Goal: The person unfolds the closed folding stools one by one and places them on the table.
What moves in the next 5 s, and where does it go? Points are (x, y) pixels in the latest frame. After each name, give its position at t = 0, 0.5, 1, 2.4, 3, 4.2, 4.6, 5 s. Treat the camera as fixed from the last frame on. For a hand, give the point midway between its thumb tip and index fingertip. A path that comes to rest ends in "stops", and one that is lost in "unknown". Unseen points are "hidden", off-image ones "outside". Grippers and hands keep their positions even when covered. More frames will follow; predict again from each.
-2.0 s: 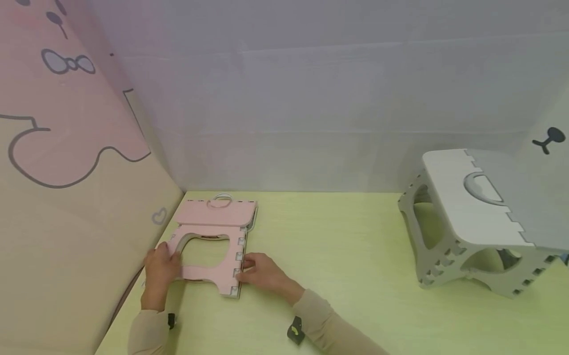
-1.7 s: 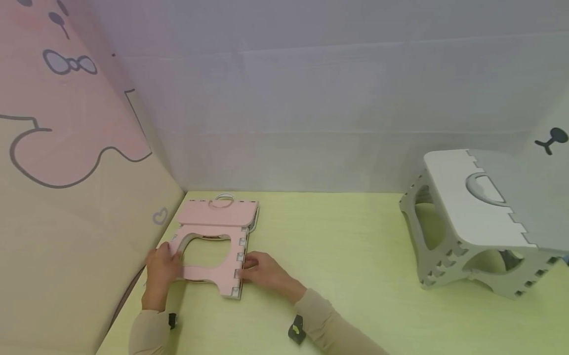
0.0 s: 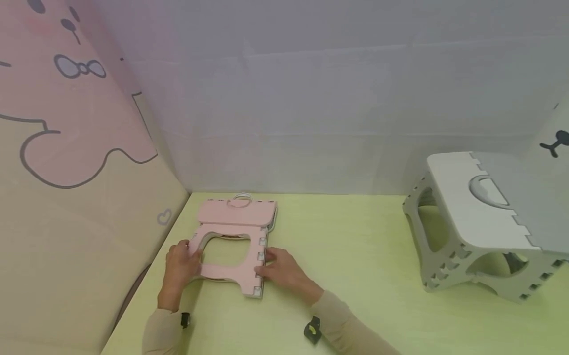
pink and white folding stool: (233, 243) (241, 241) (250, 241) (282, 243) (295, 246) (308, 252) stops
left hand: (193, 246) (201, 246) (209, 245) (245, 247) (258, 250) (267, 247) stops
right hand: (257, 261) (269, 257) (278, 257) (316, 258) (329, 265) (338, 282) (341, 277) (341, 271)

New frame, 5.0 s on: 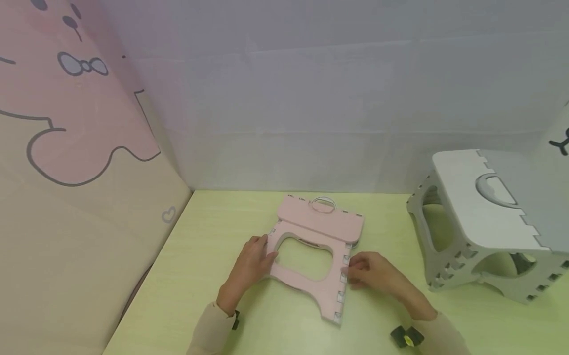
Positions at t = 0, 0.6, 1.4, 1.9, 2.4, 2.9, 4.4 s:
left hand: (270, 246) (273, 241) (277, 239) (277, 228) (277, 230) (277, 244) (302, 281)
right hand: (344, 270) (343, 275) (338, 285) (337, 289) (366, 273) (376, 249) (360, 224)

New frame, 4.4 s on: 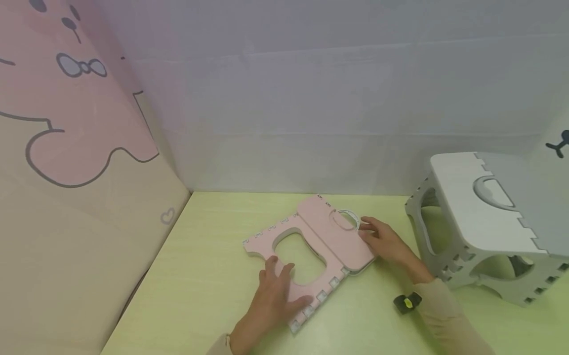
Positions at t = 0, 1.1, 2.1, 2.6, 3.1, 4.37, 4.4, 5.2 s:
pink and white folding stool: (313, 252) (320, 245) (322, 244) (322, 244) (323, 242) (333, 232) (333, 232) (336, 225)
right hand: (359, 226) (367, 235) (369, 239) (370, 239) (373, 233) (384, 211) (384, 211) (383, 202)

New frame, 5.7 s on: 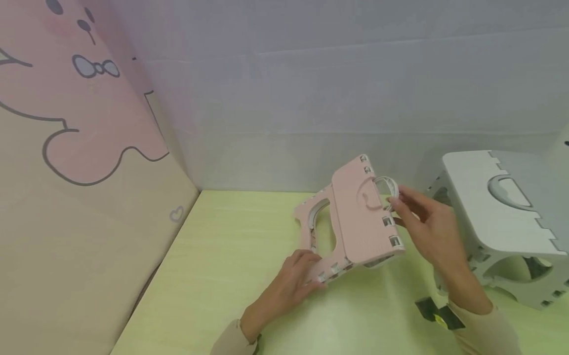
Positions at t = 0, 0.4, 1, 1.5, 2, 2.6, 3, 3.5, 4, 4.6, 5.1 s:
pink and white folding stool: (348, 222) (346, 218) (345, 215) (343, 214) (342, 214) (340, 214) (336, 214) (334, 214) stops
left hand: (322, 275) (322, 273) (327, 270) stops
right hand: (392, 194) (384, 191) (377, 187) (366, 187) (359, 191) (350, 192) (343, 195) (343, 200) (347, 211) (353, 226) (352, 236)

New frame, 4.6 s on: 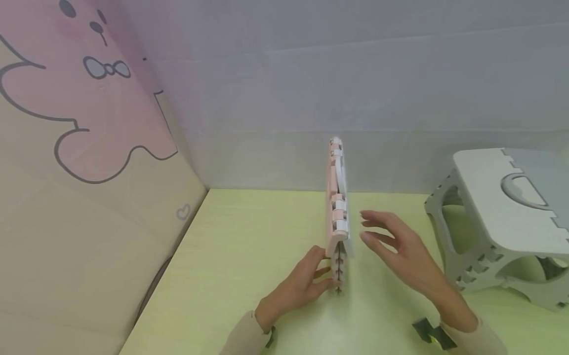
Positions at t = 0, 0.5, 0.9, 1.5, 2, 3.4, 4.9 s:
right hand: (361, 225) (360, 235) (357, 243) (348, 255) (341, 265) (339, 270) (350, 269)

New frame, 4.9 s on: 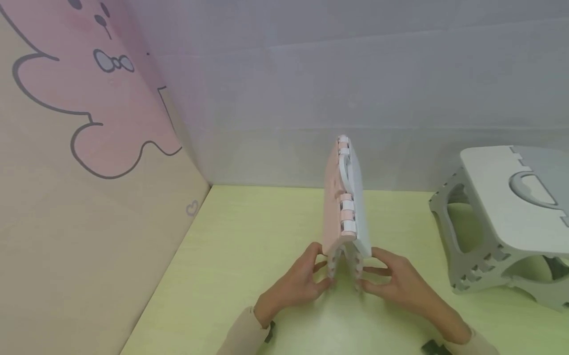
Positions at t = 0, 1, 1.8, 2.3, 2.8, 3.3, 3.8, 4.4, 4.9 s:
left hand: (331, 268) (326, 266) (322, 263) (321, 263) (319, 261) (317, 259) stops
right hand: (354, 267) (359, 266) (366, 264) (368, 263) (370, 262) (372, 262) stops

